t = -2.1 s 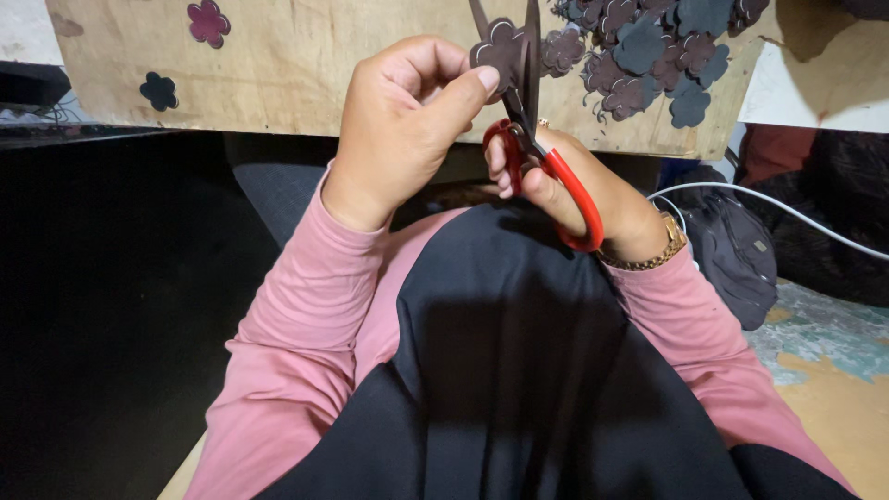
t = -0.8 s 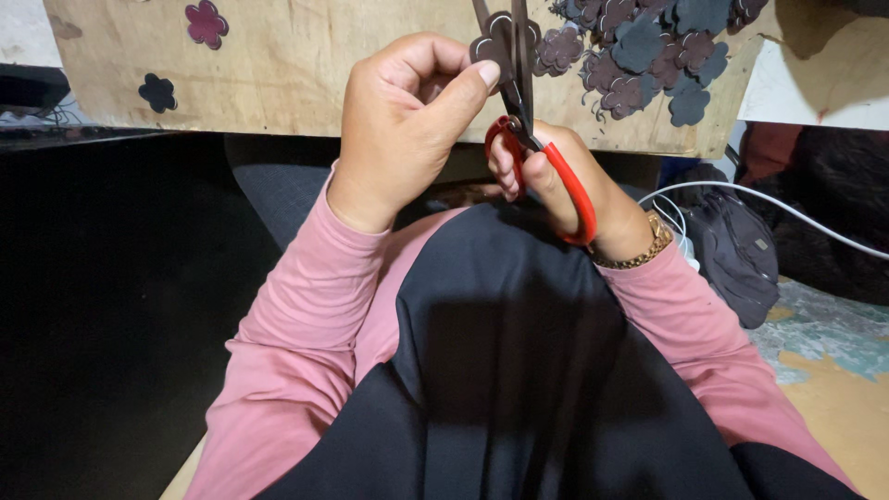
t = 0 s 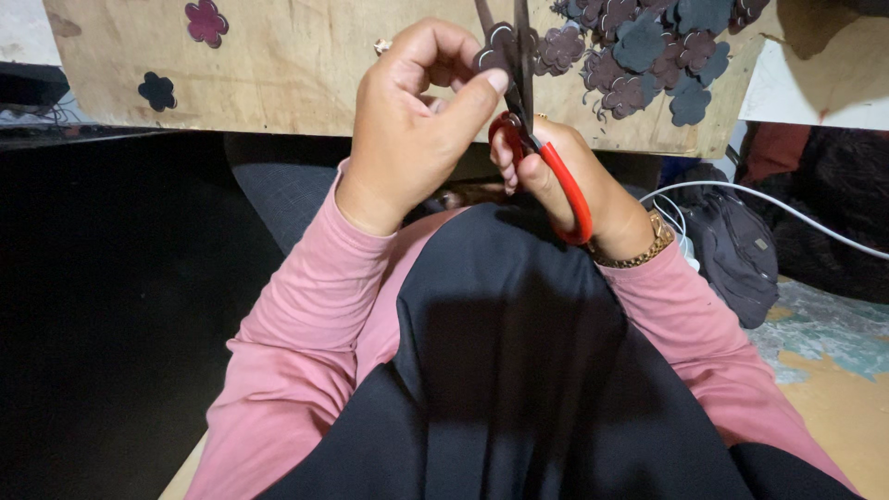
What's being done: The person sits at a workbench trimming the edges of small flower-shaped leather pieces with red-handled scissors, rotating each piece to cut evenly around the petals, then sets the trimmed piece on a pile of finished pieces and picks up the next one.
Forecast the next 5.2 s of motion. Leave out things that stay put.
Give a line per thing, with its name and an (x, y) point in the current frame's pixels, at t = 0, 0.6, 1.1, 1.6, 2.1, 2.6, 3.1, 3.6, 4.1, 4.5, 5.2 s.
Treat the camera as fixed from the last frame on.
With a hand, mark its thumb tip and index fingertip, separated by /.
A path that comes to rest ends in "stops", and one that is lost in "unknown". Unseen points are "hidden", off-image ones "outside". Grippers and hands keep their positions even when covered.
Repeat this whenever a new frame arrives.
red-handled scissors: (518, 121) (520, 117) (522, 117) (529, 117) (531, 114) (650, 76) (720, 76) (603, 81) (525, 120) (527, 117) (529, 112)
dark brown leather flower: (506, 54) (507, 56) (511, 57) (517, 64) (506, 43) (538, 92) (544, 87) (507, 66) (505, 49) (519, 48) (520, 44)
left hand: (494, 75)/(484, 70) (491, 70)/(483, 54) (496, 74)/(481, 64) (501, 81)/(488, 71) (492, 70)/(479, 57) (531, 114)/(517, 106) (531, 83)/(533, 93) (505, 80)/(502, 60) (497, 68)/(492, 47) (514, 68)/(501, 47) (513, 68)/(503, 46)
right hand: (527, 167)/(503, 166) (537, 172)/(496, 158) (518, 187)/(496, 143) (528, 183)/(490, 117) (530, 175)/(503, 146) (549, 107)/(576, 91) (590, 106)/(629, 88) (536, 128)/(552, 95) (499, 180)/(490, 116) (498, 169)/(496, 133) (525, 152)/(502, 147)

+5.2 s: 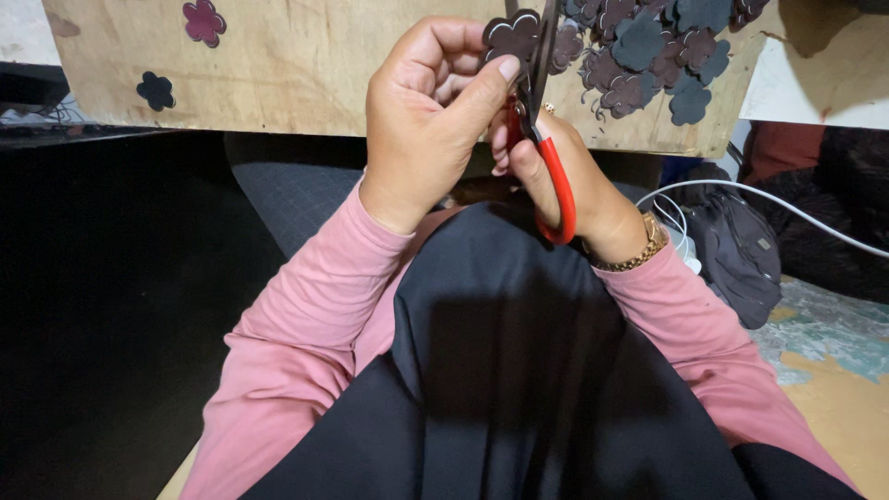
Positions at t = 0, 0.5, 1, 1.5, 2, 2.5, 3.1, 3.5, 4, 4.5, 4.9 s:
red-handled scissors: (524, 110) (519, 113) (519, 113) (521, 110) (509, 134) (504, 142) (506, 138) (511, 130) (528, 112) (645, 75) (704, 70)
dark brown leather flower: (514, 42) (508, 42) (508, 38) (512, 37) (487, 59) (487, 71) (487, 64) (497, 69) (484, 38) (532, 90) (513, 66)
left hand: (507, 65)/(497, 44) (499, 66)/(490, 39) (500, 67)/(476, 19) (502, 69)/(472, 11) (469, 84)/(434, 41) (470, 93)/(423, 58) (468, 85)/(420, 59) (485, 89)/(440, 57) (475, 63)/(459, 41) (524, 108)/(507, 95) (511, 74)/(507, 74)
right hand: (519, 150)/(498, 145) (524, 153)/(503, 157) (522, 148)/(497, 161) (526, 145)/(496, 157) (532, 180)/(494, 179) (522, 189)/(500, 187) (531, 174)/(503, 188) (526, 183)/(495, 172) (511, 169)/(503, 155) (544, 104)/(574, 91) (575, 99)/(613, 87)

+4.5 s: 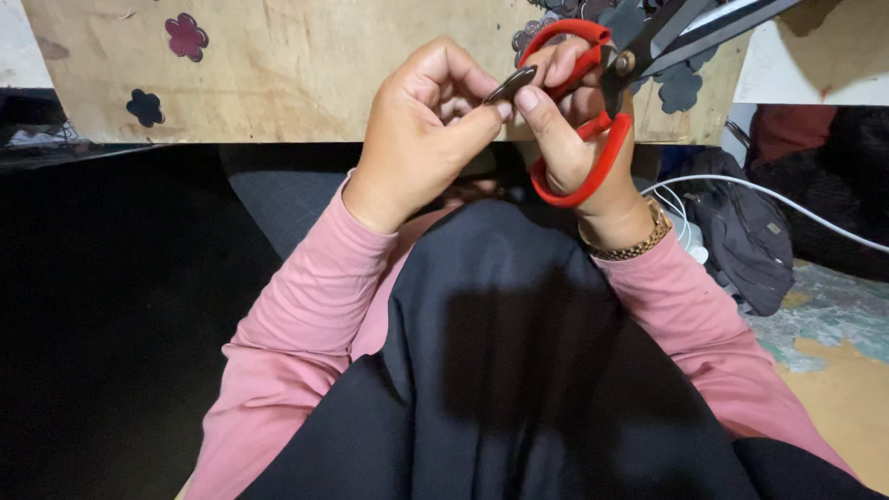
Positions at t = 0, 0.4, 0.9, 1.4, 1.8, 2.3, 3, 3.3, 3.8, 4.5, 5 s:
red-handled scissors: (624, 64) (682, 56) (540, 84) (500, 113) (501, 116) (492, 129) (486, 133) (488, 131) (486, 123) (493, 116) (496, 111)
dark brown leather flower: (510, 86) (489, 62) (467, 51) (470, 41) (477, 50) (470, 68) (472, 69) (472, 62) (473, 56) (472, 42) (476, 39)
left hand: (503, 104)/(485, 92) (486, 71)/(483, 71) (460, 63)/(459, 46) (463, 62)/(450, 31) (471, 68)/(459, 43) (456, 82)/(411, 40) (451, 84)/(397, 49) (452, 78)/(395, 51) (457, 76)/(399, 53) (458, 66)/(405, 49) (462, 62)/(406, 52)
right hand: (523, 99)/(552, 85) (554, 92)/(591, 78) (495, 142)/(502, 114) (477, 178)/(471, 127) (481, 173)/(472, 127) (487, 186)/(463, 142) (485, 191)/(480, 174) (495, 181)/(483, 178) (499, 173)/(478, 167) (498, 182)/(467, 144) (502, 168)/(477, 151)

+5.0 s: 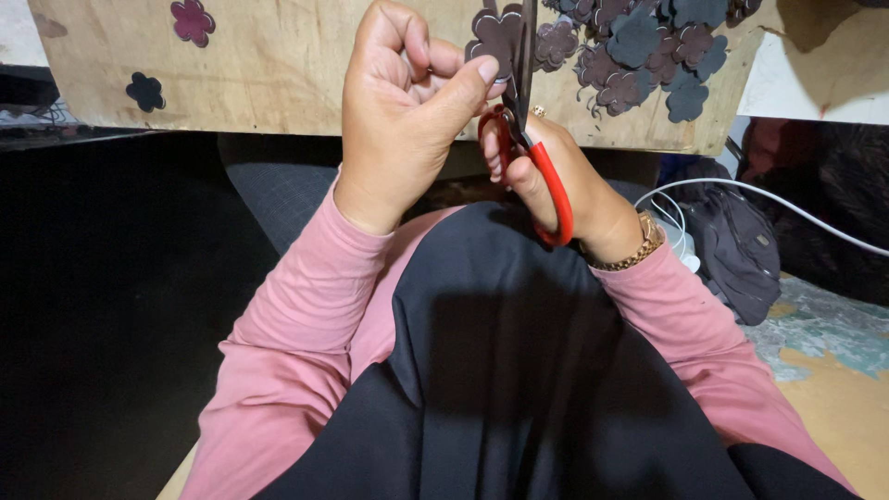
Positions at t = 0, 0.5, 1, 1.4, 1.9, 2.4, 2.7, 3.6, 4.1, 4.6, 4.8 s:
red-handled scissors: (513, 115) (510, 117) (511, 116) (519, 112) (655, 64) (663, 82) (697, 58) (505, 121) (508, 121) (509, 116) (509, 113)
dark brown leather flower: (497, 42) (493, 42) (495, 52) (491, 40) (530, 88) (527, 87) (508, 78) (470, 54) (481, 53) (493, 51) (495, 50)
left hand: (481, 64)/(425, 51) (479, 63)/(421, 46) (485, 72)/(459, 32) (473, 56)/(456, 42) (513, 99)/(497, 82) (517, 87)/(522, 82) (502, 76)/(508, 65) (473, 67)/(447, 20) (479, 63)/(467, 38) (485, 68)/(463, 20) (485, 74)/(459, 24)
right hand: (519, 174)/(489, 154) (523, 171)/(499, 165) (521, 170)/(498, 158) (503, 169)/(497, 153) (540, 111)/(562, 91) (548, 105)/(585, 90) (577, 95)/(599, 78) (485, 179)/(477, 140) (490, 181)/(480, 143) (487, 175)/(479, 139) (491, 173)/(479, 142)

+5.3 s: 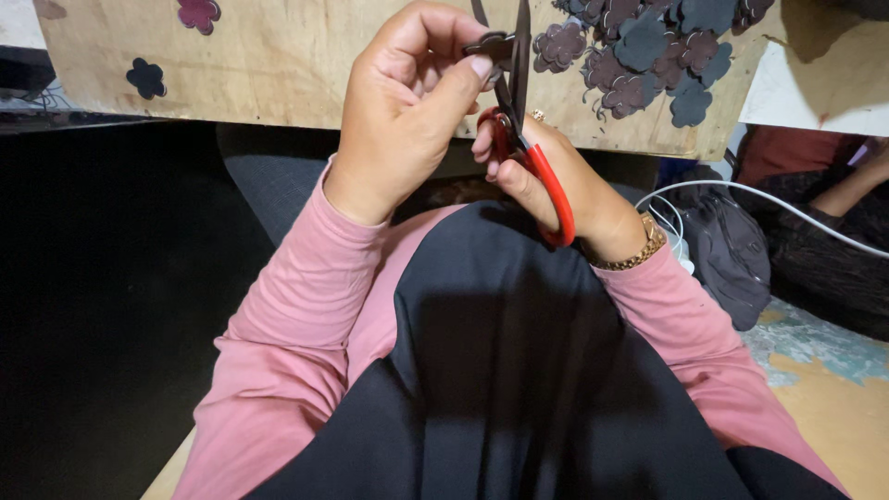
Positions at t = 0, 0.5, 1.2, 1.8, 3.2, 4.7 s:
red-handled scissors: (508, 121) (502, 139) (500, 139) (504, 129) (521, 115) (514, 117)
dark brown leather flower: (490, 50) (495, 73) (492, 74) (499, 65) (511, 43) (499, 49)
left hand: (482, 67)/(479, 42) (472, 90)/(431, 20) (462, 91)/(417, 27) (477, 84)/(429, 34) (496, 71)/(441, 46) (487, 71)/(477, 10)
right hand: (499, 176)/(481, 145) (504, 193)/(475, 164) (512, 193)/(487, 175) (519, 181)/(485, 167) (512, 174)/(491, 140) (527, 175)/(492, 157)

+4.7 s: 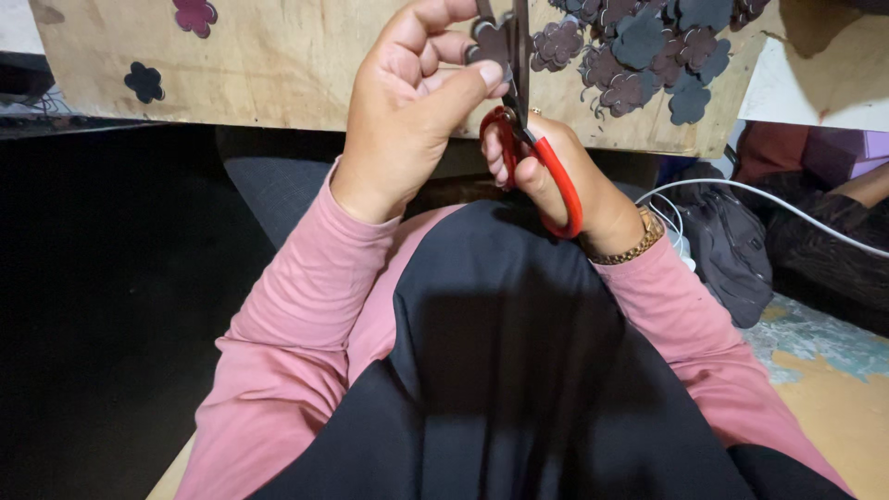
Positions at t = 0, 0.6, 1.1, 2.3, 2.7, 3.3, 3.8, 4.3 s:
red-handled scissors: (513, 115) (648, 64) (698, 63) (609, 71) (596, 34) (592, 61) (532, 110) (518, 125)
dark brown leather flower: (497, 47) (527, 87) (547, 81) (489, 44) (459, 7) (477, 3) (497, 4) (520, 45)
left hand: (486, 69)/(474, 8) (517, 100)/(510, 80) (537, 83)/(541, 78) (481, 52)/(485, 27) (462, 19)/outside (458, 0)/outside (486, 22)/outside (483, 64)/(417, 1)
right hand: (526, 173)/(492, 156) (538, 108)/(565, 87) (575, 101)/(611, 87) (550, 105)/(564, 84) (553, 109)/(526, 55) (545, 139)/(519, 63) (510, 180)/(488, 104) (499, 195)/(481, 134)

